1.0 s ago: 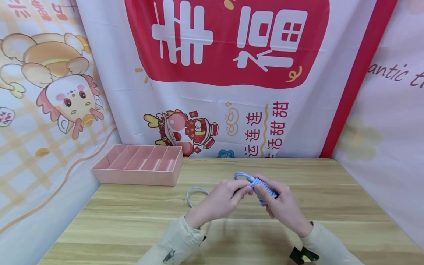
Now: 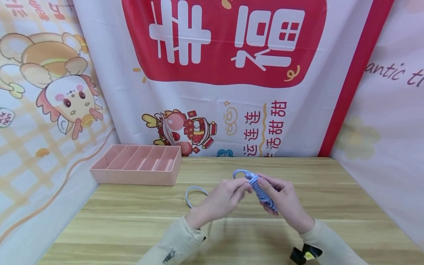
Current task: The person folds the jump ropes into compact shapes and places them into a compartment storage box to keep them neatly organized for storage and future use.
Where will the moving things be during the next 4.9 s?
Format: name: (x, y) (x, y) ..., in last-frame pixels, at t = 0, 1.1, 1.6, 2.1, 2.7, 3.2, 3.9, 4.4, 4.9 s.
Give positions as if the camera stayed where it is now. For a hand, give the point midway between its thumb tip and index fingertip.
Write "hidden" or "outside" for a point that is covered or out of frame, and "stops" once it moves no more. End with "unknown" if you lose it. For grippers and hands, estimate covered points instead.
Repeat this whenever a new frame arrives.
light blue jump rope: (261, 189) (263, 188) (256, 201) (250, 209) (255, 200) (257, 192) (255, 188) (255, 187) (258, 183)
left hand: (248, 189) (240, 191) (233, 190) (237, 197) (243, 194) (245, 187) stops
right hand: (253, 178) (257, 178) (250, 197) (240, 211) (241, 196) (247, 187) (249, 187) (248, 185) (251, 180)

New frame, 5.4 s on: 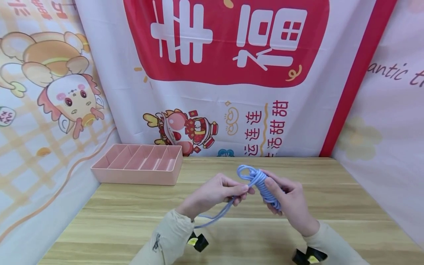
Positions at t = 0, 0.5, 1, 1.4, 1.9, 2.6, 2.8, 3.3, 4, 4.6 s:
light blue jump rope: (262, 185) (267, 193) (253, 212) (252, 209) (256, 199) (264, 184) (267, 179) (267, 179) (269, 182) (267, 191)
left hand: (247, 192) (243, 199) (242, 204) (244, 197) (249, 193) (252, 186) (251, 184) (251, 183) (253, 188) (252, 201)
right hand: (260, 176) (261, 181) (246, 209) (242, 202) (242, 194) (255, 180) (259, 176) (264, 173) (266, 175) (261, 183)

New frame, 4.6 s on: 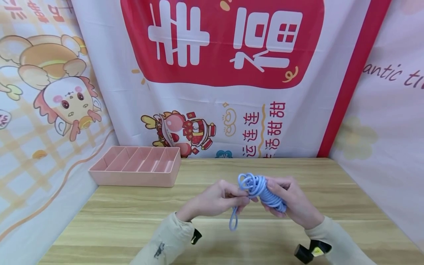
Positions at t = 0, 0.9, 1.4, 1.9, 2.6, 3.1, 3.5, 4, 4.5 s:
light blue jump rope: (263, 191) (265, 188) (260, 194) (256, 200) (255, 198) (257, 196) (258, 194) (262, 189) (264, 186)
left hand: (248, 202) (239, 199) (236, 195) (239, 184) (236, 170) (234, 172) (235, 177) (228, 177) (217, 170)
right hand: (257, 183) (260, 181) (254, 186) (250, 192) (250, 189) (252, 188) (254, 188) (257, 185) (258, 180)

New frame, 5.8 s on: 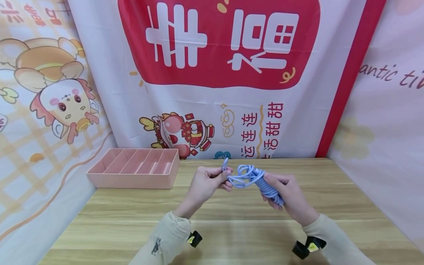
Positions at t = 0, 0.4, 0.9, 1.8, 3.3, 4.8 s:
light blue jump rope: (262, 183) (265, 181) (262, 184) (253, 186) (259, 184) (257, 190)
left hand: (229, 173) (231, 184) (227, 182) (240, 189) (241, 193) (247, 186)
right hand: (259, 180) (263, 177) (258, 180) (247, 185) (255, 178) (246, 186)

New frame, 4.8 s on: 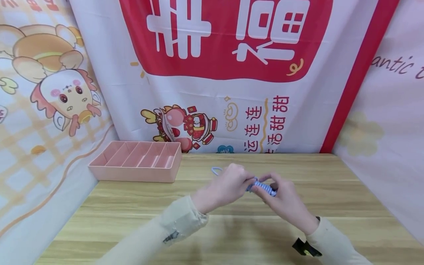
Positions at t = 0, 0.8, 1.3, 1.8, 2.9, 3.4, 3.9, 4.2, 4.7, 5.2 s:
light blue jump rope: (261, 188) (263, 181) (264, 178) (263, 183) (263, 178) (262, 180) (259, 186) (256, 189) stops
left hand: (251, 183) (251, 181) (253, 182) (252, 190) (236, 170) (239, 175) (243, 186) (240, 187) (234, 185) (233, 183)
right hand: (250, 184) (260, 169) (257, 176) (254, 180) (256, 176) (255, 178) (254, 180) (250, 186) stops

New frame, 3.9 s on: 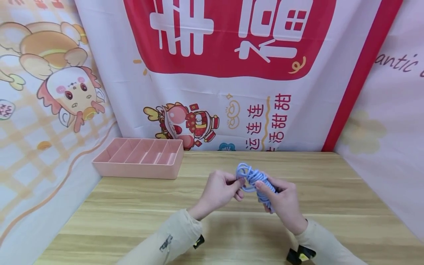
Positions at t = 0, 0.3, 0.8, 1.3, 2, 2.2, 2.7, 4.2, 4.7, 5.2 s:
light blue jump rope: (259, 183) (256, 187) (253, 187) (254, 186) (255, 186) (255, 188) (250, 195) (245, 195) (255, 178) (257, 175)
left hand: (243, 183) (240, 185) (234, 182) (233, 180) (231, 176) (231, 179) (230, 193) (225, 186) (227, 185) (236, 192)
right hand: (254, 178) (250, 183) (247, 184) (249, 184) (250, 187) (250, 188) (246, 191) (238, 194) (251, 177) (251, 174)

